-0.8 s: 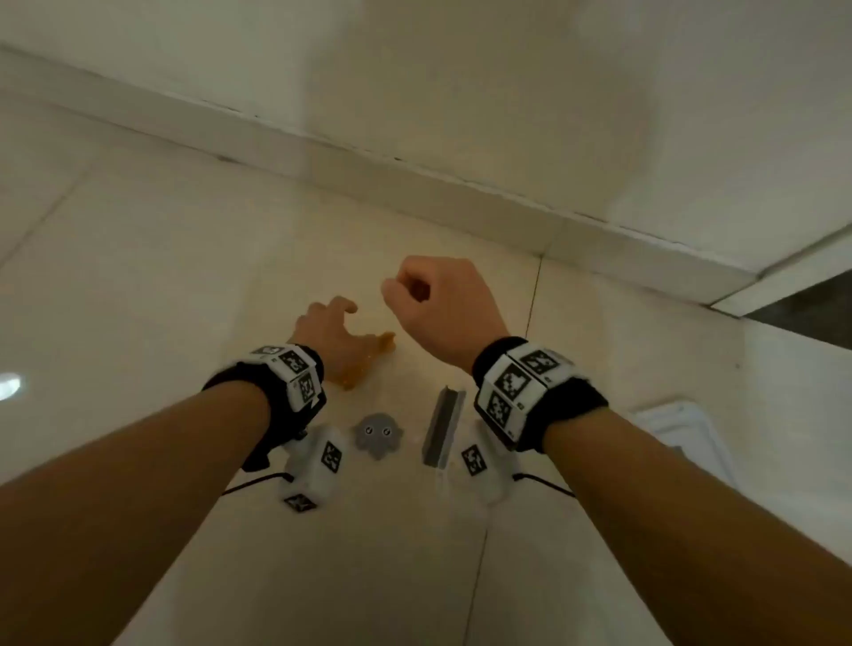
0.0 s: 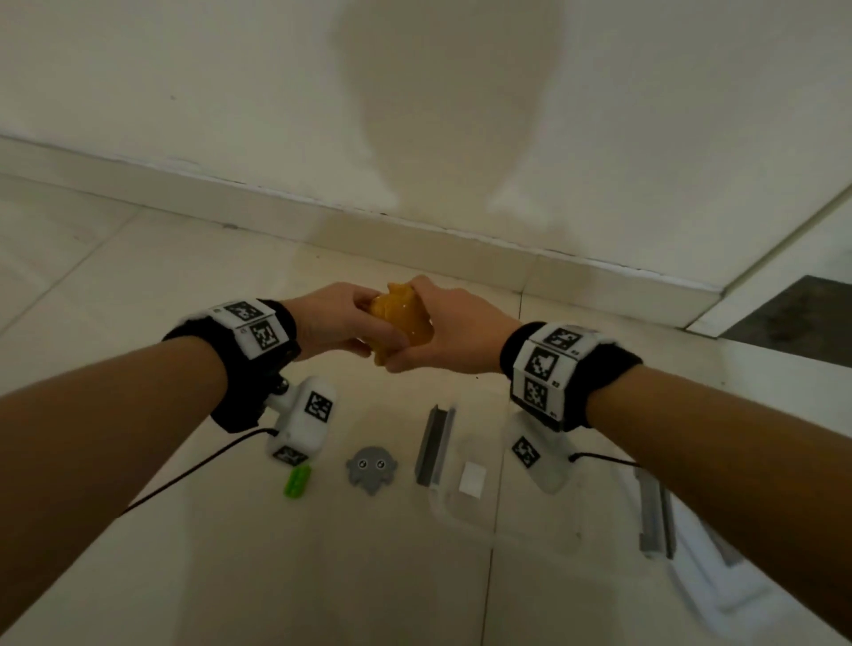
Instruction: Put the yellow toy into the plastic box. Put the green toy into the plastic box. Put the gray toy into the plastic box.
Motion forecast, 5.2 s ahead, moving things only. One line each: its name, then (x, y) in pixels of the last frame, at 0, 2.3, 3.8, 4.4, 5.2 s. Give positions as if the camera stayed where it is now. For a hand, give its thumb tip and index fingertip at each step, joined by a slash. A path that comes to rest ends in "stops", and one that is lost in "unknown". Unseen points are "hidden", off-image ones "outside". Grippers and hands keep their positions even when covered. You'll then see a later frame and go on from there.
yellow toy: (401, 320) (482, 462) stops
green toy block: (298, 481) (338, 447) (476, 519) stops
gray octopus toy: (371, 469) (371, 469) (371, 469) (383, 465) (450, 384)
left hand: (407, 351)/(403, 328) (346, 442)/(344, 439) (376, 450)/(379, 429) (381, 475)/(373, 436) (450, 378)/(448, 379)
right hand: (384, 368)/(397, 301) (420, 373)/(446, 374) (487, 514)/(506, 511) (449, 374)/(480, 401) (464, 361)/(467, 369)

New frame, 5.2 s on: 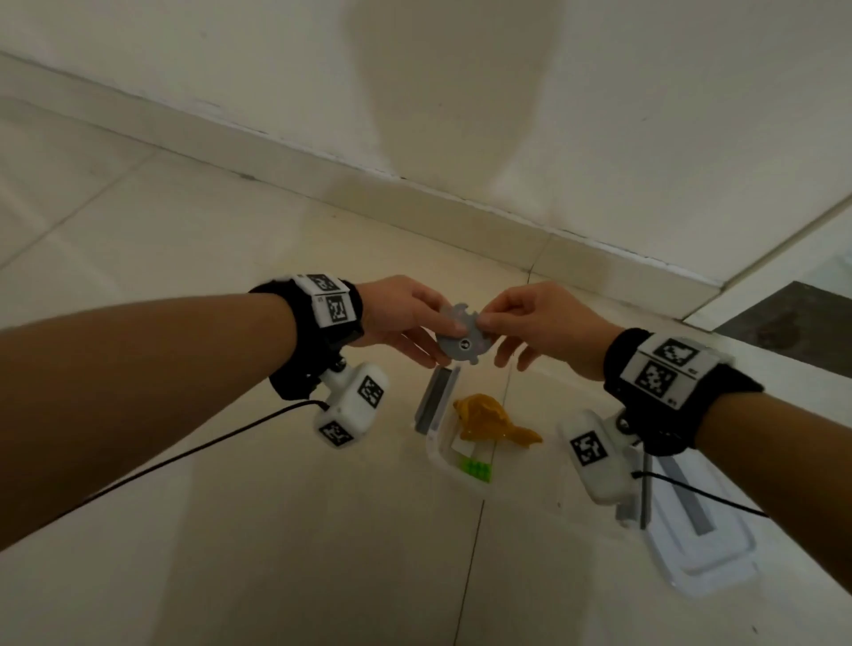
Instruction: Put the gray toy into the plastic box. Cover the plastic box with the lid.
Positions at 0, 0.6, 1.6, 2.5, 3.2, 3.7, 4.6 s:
gray octopus toy: (465, 336) (539, 497) (540, 488) (540, 488) hidden hidden hidden
white lid with gray handle: (695, 513) (695, 513) (695, 513) (683, 476) (532, 436) (531, 435) (523, 430)
left hand: (465, 330)/(461, 334) (468, 393)/(443, 378) (449, 404)/(440, 391) (451, 392)/(440, 394) (458, 347)/(442, 392) (454, 398)/(437, 403) (454, 392)/(419, 390)
right hand: (479, 317)/(480, 326) (539, 476)/(550, 481) (663, 408)/(675, 420) (664, 468)/(690, 455) (521, 452)/(532, 419) (532, 438)/(526, 413) (597, 462)/(611, 464)

